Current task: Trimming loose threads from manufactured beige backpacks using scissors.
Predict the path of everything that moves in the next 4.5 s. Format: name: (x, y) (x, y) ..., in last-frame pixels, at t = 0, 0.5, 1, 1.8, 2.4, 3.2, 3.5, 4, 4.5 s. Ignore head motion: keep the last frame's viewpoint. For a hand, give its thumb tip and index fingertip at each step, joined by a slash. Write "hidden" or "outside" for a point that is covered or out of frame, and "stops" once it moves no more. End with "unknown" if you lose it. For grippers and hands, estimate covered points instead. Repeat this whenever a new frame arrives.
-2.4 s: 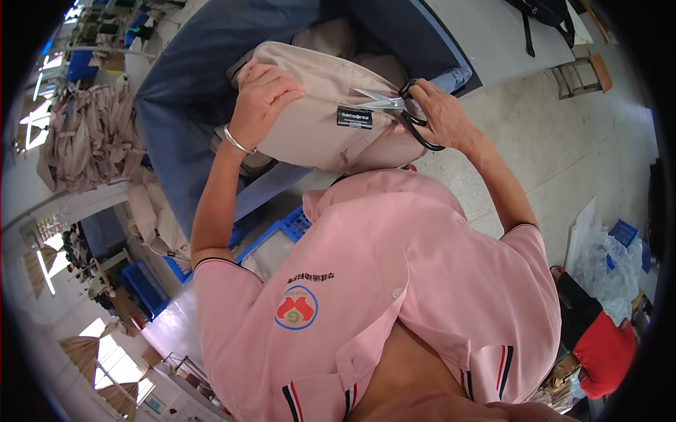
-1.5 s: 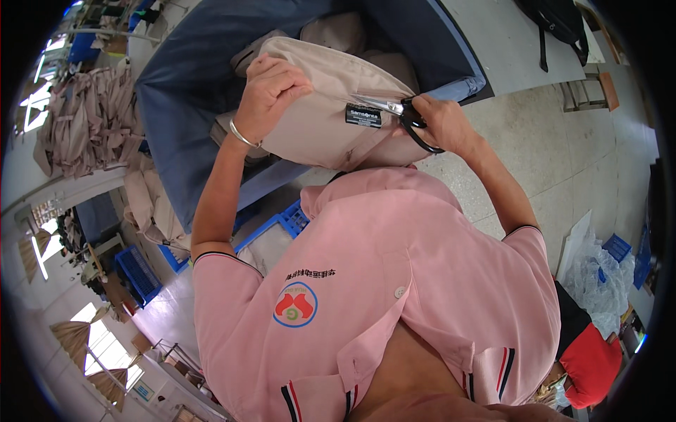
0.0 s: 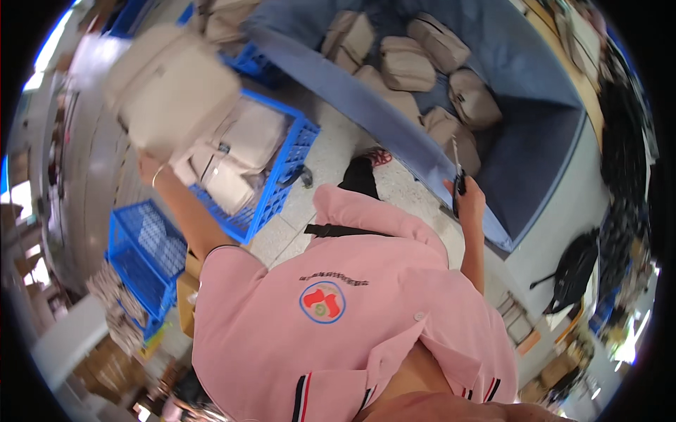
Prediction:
black-handled scissors: (458, 177) (492, 190) (493, 208) (488, 211) (508, 213) (461, 246) (465, 243) (470, 233) (464, 237)
beige backpack with black label: (171, 90) (240, 92) hidden hidden hidden hidden hidden hidden hidden
beige backpack with black label: (452, 139) (452, 139) (452, 139) (466, 142) (507, 102) (481, 193) (471, 183) (471, 184) (478, 186)
left hand: (147, 149)/(143, 148) (339, 40)/(338, 41) (413, 137)/(408, 138) (453, 141)/(447, 139) (469, 52)/(481, 61) (459, 149)/(456, 131) (457, 146)/(455, 124) (457, 146)/(456, 121) (438, 138)/(432, 128)
right hand: (443, 180)/(463, 189) (481, 187)/(487, 201) (487, 207)/(495, 211) (480, 209)/(490, 213) (503, 206)/(502, 209) (456, 244)/(455, 252) (463, 239)/(456, 251) (466, 231)/(460, 243) (461, 228)/(455, 241)

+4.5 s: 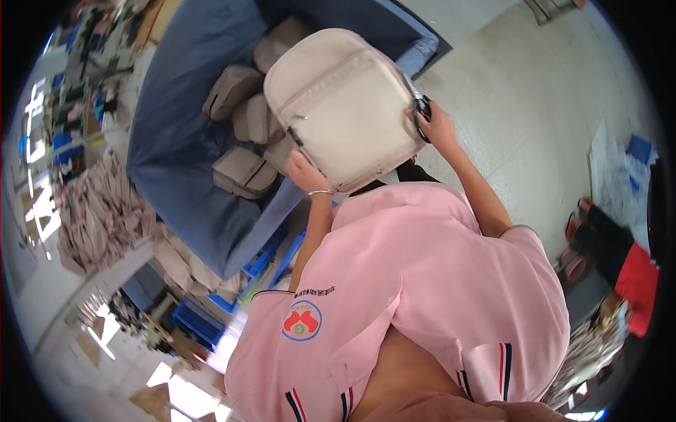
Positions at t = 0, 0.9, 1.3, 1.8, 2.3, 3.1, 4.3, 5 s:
black-handled scissors: (419, 105) (440, 86) (395, 115) (387, 120) (386, 118) (375, 120) (368, 112) (350, 109)
beige backpack with black label: (343, 109) (310, 157) (315, 149) (320, 149) (322, 148) (310, 147) (306, 141) (298, 146)
left hand: (301, 150)/(295, 150) (270, 160)/(264, 158) (290, 124)/(287, 121) (306, 124)/(303, 120) (304, 123)/(303, 121) (304, 121)/(302, 120) (300, 108)/(300, 105) (271, 112)/(274, 107)
right hand: (406, 114)/(425, 114) (435, 102)/(449, 80) (404, 138)/(412, 98) (395, 140)/(407, 103) (394, 137)/(407, 111) (381, 133)/(390, 111) (374, 126)/(385, 108) (358, 124)/(370, 104)

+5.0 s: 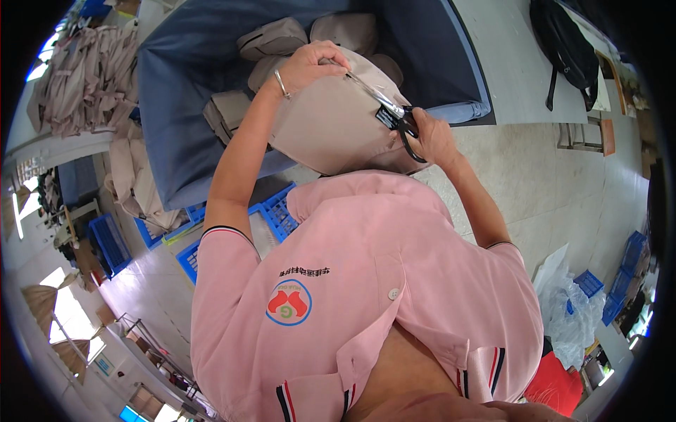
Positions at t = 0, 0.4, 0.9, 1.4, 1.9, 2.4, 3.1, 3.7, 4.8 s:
black-handled scissors: (399, 116) (396, 116) (394, 119) (389, 115) (380, 119) (300, 161) (280, 182) (269, 200) (336, 125)
beige backpack with black label: (340, 116) (334, 118) (333, 121) (326, 132) (283, 181) (248, 221) (244, 253) (249, 268) (273, 302)
left hand: (343, 73)/(346, 71) (343, 74)/(347, 73) (341, 78)/(346, 77) (342, 85)/(345, 83) (316, 109)/(317, 102) (238, 201)/(239, 197) (231, 228)/(230, 224) (233, 252)/(231, 249) (276, 283)/(274, 285)
right hand: (399, 132)/(417, 123) (395, 134)/(416, 128) (395, 134)/(411, 124) (385, 135)/(408, 120) (377, 139)/(394, 124) (311, 180)/(311, 150) (298, 194)/(295, 170) (289, 204)/(279, 189) (337, 136)/(353, 124)

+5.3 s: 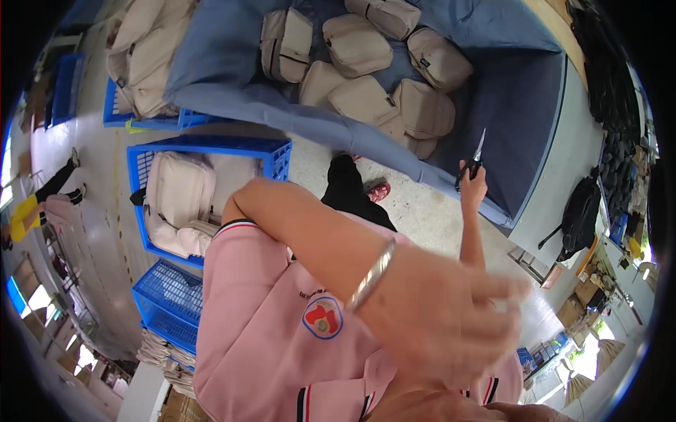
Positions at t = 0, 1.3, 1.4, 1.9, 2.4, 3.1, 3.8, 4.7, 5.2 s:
black-handled scissors: (475, 161) (457, 173) (452, 169) (479, 158) (510, 201) (514, 238) (542, 240) (448, 242) (447, 232)
beige backpack with black zippers: (286, 44) (290, 43) (305, 36) (397, 24) (480, 135) (506, 200) (493, 203) (421, 161) (420, 160)
left hand: (464, 338)/(476, 331) (292, 64)/(285, 67) (307, 46)/(300, 47) (353, 1)/outside (483, 76)/(491, 74) (461, 267)/(496, 239) (490, 171)/(497, 158) (491, 133)/(491, 131) (491, 134)/(491, 131)
right hand: (465, 167)/(471, 170) (449, 179)/(457, 176) (444, 175)/(453, 172) (469, 160)/(468, 163) (491, 202)/(497, 202) (499, 238)/(499, 239) (533, 232)/(538, 232) (444, 239)/(439, 242) (440, 233)/(441, 242)

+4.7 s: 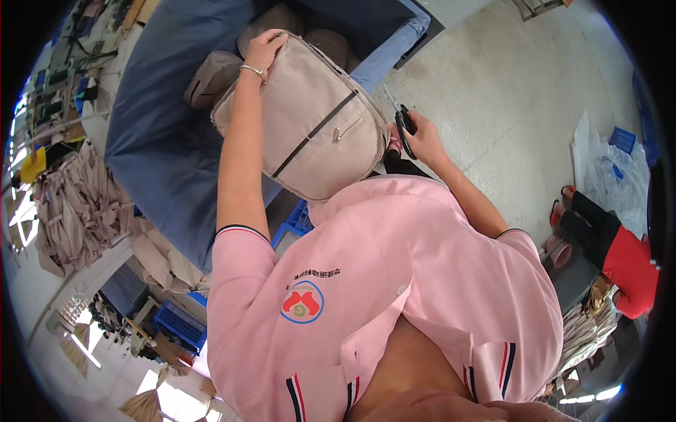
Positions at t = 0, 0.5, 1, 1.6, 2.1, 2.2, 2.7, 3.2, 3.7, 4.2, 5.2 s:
black-handled scissors: (400, 118) (381, 118) (382, 116) (375, 112) (366, 106) (366, 106) (365, 102) (364, 102) (350, 71) stops
left hand: (285, 37)/(287, 34) (286, 37)/(287, 35) (286, 38)/(288, 35) (287, 38)/(288, 35) (288, 39)/(288, 36) (288, 39)/(288, 36) (290, 38)/(290, 36) (292, 37)/(293, 36) (304, 37)/(303, 34) (283, 40)/(277, 32) (285, 175)/(283, 175)
right hand: (388, 125)/(399, 126) (372, 131)/(397, 126) (371, 130)/(394, 124) (364, 124)/(391, 120) (354, 115)/(383, 113) (354, 115)/(383, 113) (353, 111)/(382, 109) (350, 109)/(379, 108) (337, 87)/(371, 82) (335, 86)/(366, 88) (334, 83)/(366, 75)

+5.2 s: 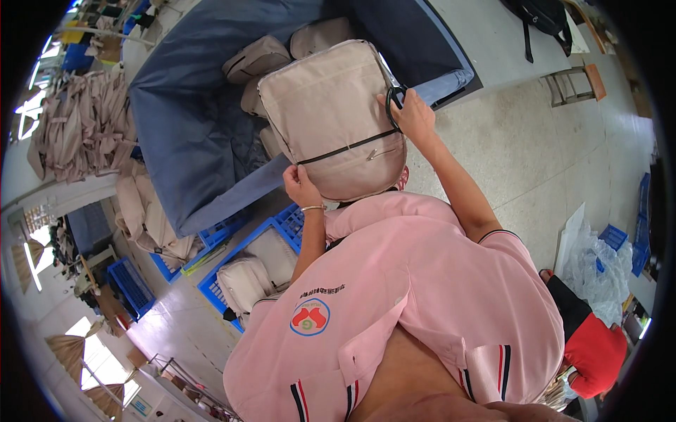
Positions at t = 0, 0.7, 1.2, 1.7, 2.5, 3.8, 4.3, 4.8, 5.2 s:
black-handled scissors: (394, 95) (415, 101) (384, 100) (391, 94) (390, 133) (383, 124) (386, 126) (389, 103) (372, 114)
beige backpack with black zippers: (333, 119) (307, 118) (273, 143) (319, 135) (316, 136) (318, 131) (319, 130) (317, 132) (264, 183)
left hand: (300, 166)/(297, 166) (264, 162)/(262, 160) (274, 89)/(274, 85) (346, 81)/(346, 81) (346, 82)/(346, 81) (348, 83)/(347, 82) (260, 125)/(240, 127) (285, 163)/(287, 164) (250, 227)/(253, 220)
right hand: (380, 99)/(408, 104) (403, 102)/(407, 111) (366, 116)/(372, 109) (374, 104)/(383, 103) (378, 149)/(406, 141) (372, 137)/(398, 133) (374, 136)/(401, 131) (385, 111)/(394, 113) (358, 115)/(369, 123)

